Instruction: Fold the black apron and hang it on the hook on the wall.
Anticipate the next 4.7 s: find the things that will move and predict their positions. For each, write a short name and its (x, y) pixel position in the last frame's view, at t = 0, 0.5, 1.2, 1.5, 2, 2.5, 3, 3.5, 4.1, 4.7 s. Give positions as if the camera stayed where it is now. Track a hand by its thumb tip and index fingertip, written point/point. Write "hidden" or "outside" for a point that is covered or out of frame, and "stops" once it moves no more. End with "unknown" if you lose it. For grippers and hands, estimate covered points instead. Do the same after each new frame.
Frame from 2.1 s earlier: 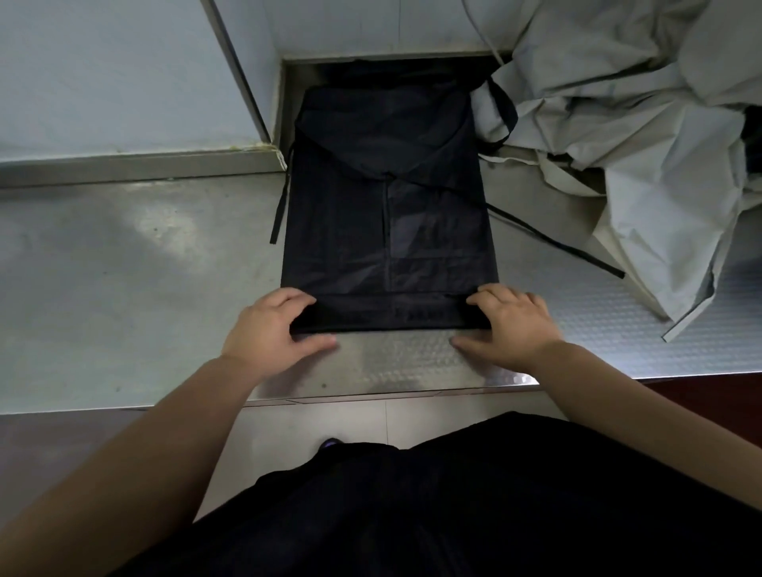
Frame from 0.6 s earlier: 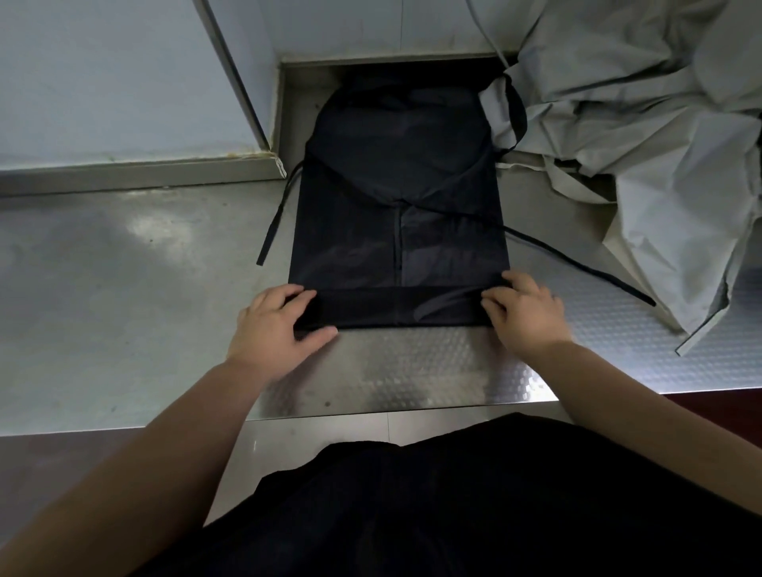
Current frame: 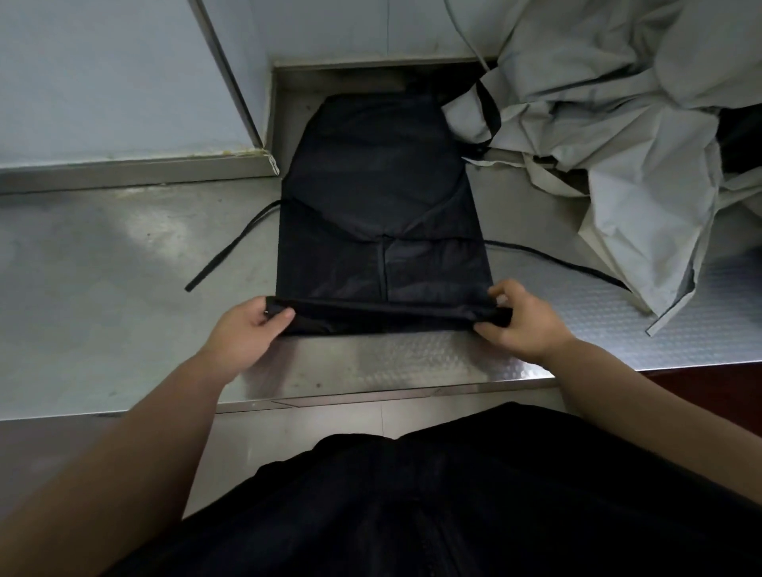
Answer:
black apron with yellow print: (381, 224) (381, 236) (380, 228) (380, 226) (383, 241) (385, 241) (384, 243) (382, 242) (379, 221) (378, 220)
left hand: (293, 313)/(294, 312) (284, 335)/(298, 321) (289, 301)/(290, 301) (285, 295)/(272, 298) (321, 319)/(325, 315) (322, 307)/(312, 262) (294, 315)/(279, 282) (339, 366)/(328, 318) (295, 277)/(288, 268) (326, 298)/(324, 273)
right hand: (472, 326)/(484, 297) (460, 318)/(455, 287) (473, 305)/(486, 290) (472, 292)/(491, 282) (433, 307)/(452, 317) (417, 313)/(409, 294) (418, 312)/(408, 294) (411, 336)/(417, 291) (458, 274)/(470, 254) (437, 278)/(447, 282)

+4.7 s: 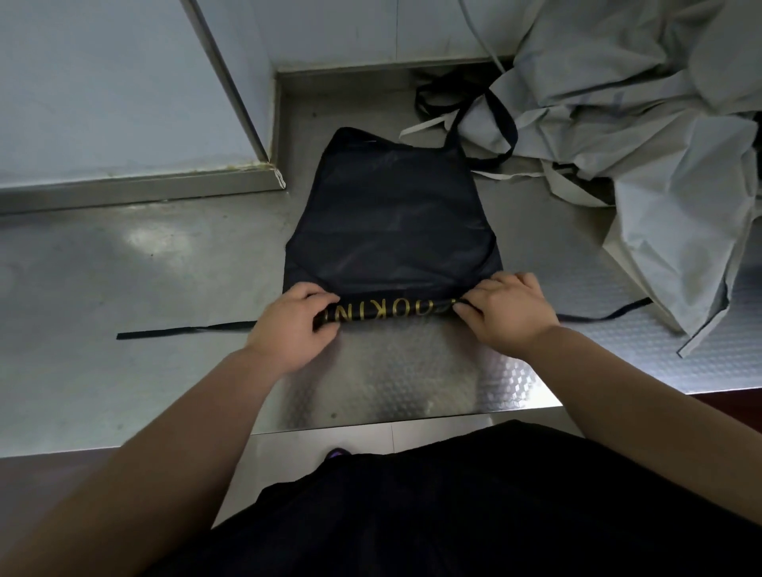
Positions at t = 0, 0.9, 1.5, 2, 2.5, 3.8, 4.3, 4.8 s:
black apron with yellow print: (392, 238) (395, 279) (401, 283) (403, 304) (406, 310) (401, 333) (397, 332) (432, 331)
left hand: (338, 321)/(336, 293) (351, 358)/(349, 312) (344, 321)/(365, 292) (360, 330)/(360, 320) (388, 370)/(376, 302) (340, 321)/(331, 293) (335, 312)/(318, 327) (369, 342)/(370, 315)
right hand: (456, 300)/(464, 301) (438, 347)/(442, 312) (471, 328)/(461, 287) (450, 336)/(472, 323) (429, 359)/(445, 309) (440, 334)/(439, 317) (414, 337)/(438, 316) (445, 348)/(449, 328)

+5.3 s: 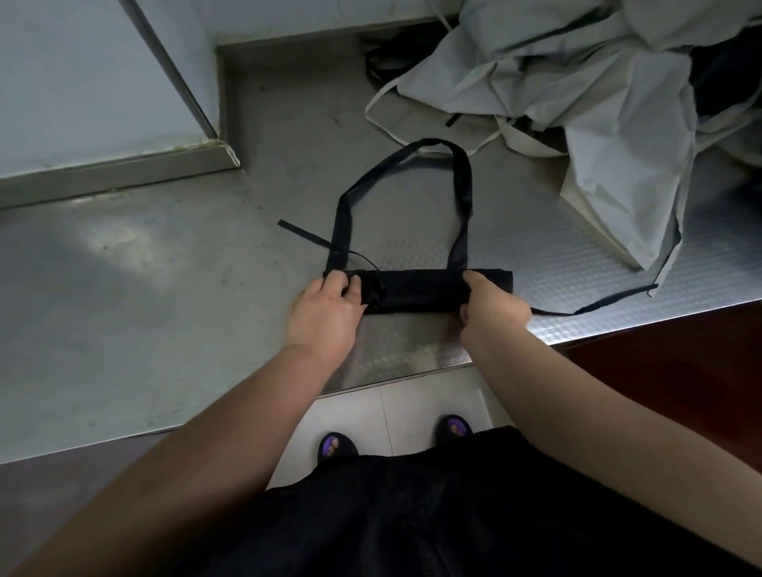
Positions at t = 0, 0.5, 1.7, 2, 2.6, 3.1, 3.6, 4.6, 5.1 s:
black apron with yellow print: (413, 290) (392, 292) (377, 294) (382, 296) (390, 281) (397, 291) (396, 295) (394, 235) (405, 204)
left hand: (353, 314)/(346, 285) (366, 307)/(362, 283) (381, 269)/(388, 274) (383, 277)/(391, 274) (346, 279)/(346, 293) (355, 268)/(343, 283) (356, 289)/(358, 286) (377, 232)/(357, 227) (394, 187)/(383, 198)
right hand: (456, 266)/(481, 299) (417, 293)/(408, 261) (377, 282)/(404, 301) (385, 280)/(379, 287) (444, 279)/(447, 288) (450, 278)/(457, 280) (457, 325)/(440, 303) (424, 223)/(428, 227) (406, 197)/(424, 216)

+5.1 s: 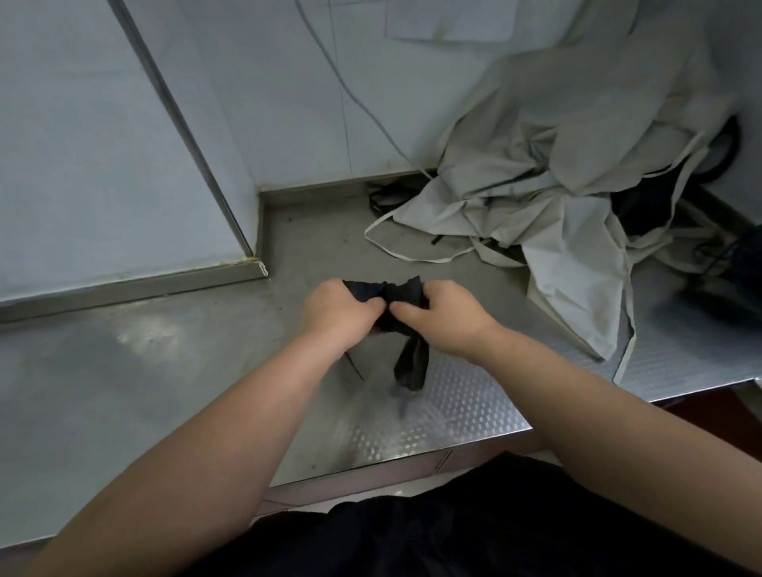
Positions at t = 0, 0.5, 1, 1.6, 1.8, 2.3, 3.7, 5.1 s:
black apron with yellow print: (391, 307) (391, 357) (376, 380) (373, 381) (376, 382) (376, 382) (371, 374) (370, 378)
left hand: (383, 295)/(375, 303) (379, 337)/(363, 360) (359, 365)/(366, 367) (362, 353)/(367, 355) (361, 358)/(370, 355) (364, 355)/(374, 349) (339, 345)/(351, 349) (366, 364)/(364, 350)
right hand: (390, 302)/(405, 316) (404, 342)/(410, 359) (424, 382)/(397, 372) (372, 358)/(377, 345) (368, 364)/(366, 356) (371, 346)/(378, 365) (384, 349)/(393, 371) (369, 348)/(369, 355)

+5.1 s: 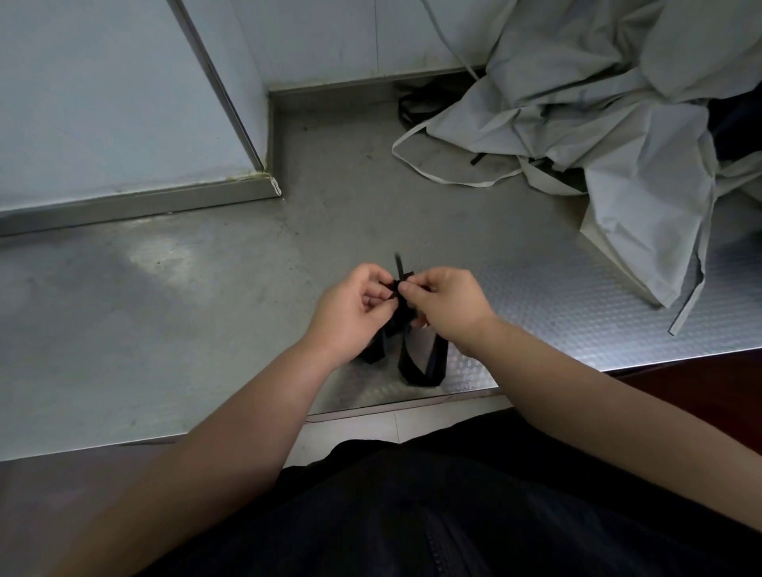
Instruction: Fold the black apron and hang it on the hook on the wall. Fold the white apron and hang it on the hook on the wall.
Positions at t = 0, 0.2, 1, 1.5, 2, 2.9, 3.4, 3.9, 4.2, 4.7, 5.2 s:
black apron with yellow print: (399, 315) (398, 321) (398, 310) (374, 301) (196, 153) outside outside hidden hidden outside outside
left hand: (395, 300)/(394, 285) (392, 301)/(389, 294) (393, 301)/(386, 306) (406, 312)/(369, 263) (141, 122)/(110, 108) unknown
right hand: (400, 283)/(398, 290) (398, 294)/(399, 302) (415, 293)/(412, 307) (398, 294)/(397, 276) (191, 254)/(209, 129) unknown

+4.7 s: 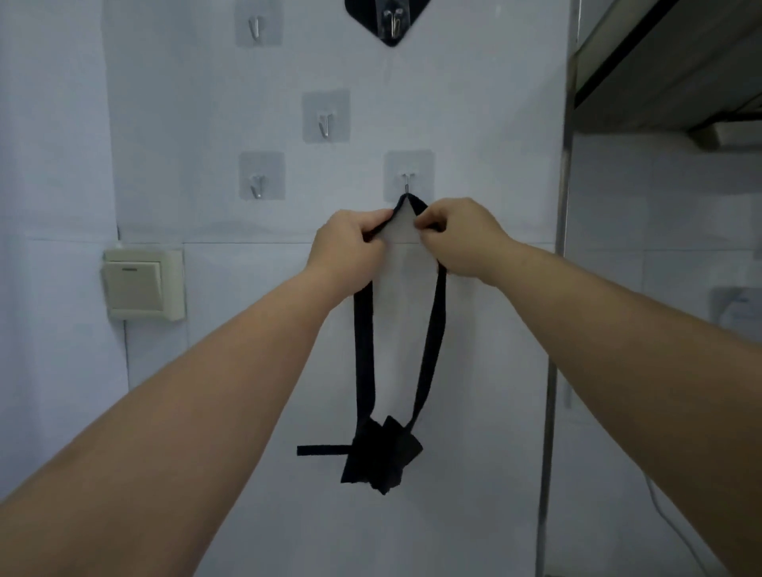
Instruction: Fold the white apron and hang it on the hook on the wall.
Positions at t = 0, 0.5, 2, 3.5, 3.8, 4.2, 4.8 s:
black apron with yellow print: (381, 452) (405, 475) stops
left hand: (383, 236)/(398, 207) (458, 269)/(461, 246) outside unknown
right hand: (423, 223)/(411, 215) (508, 280)/(499, 275) outside unknown

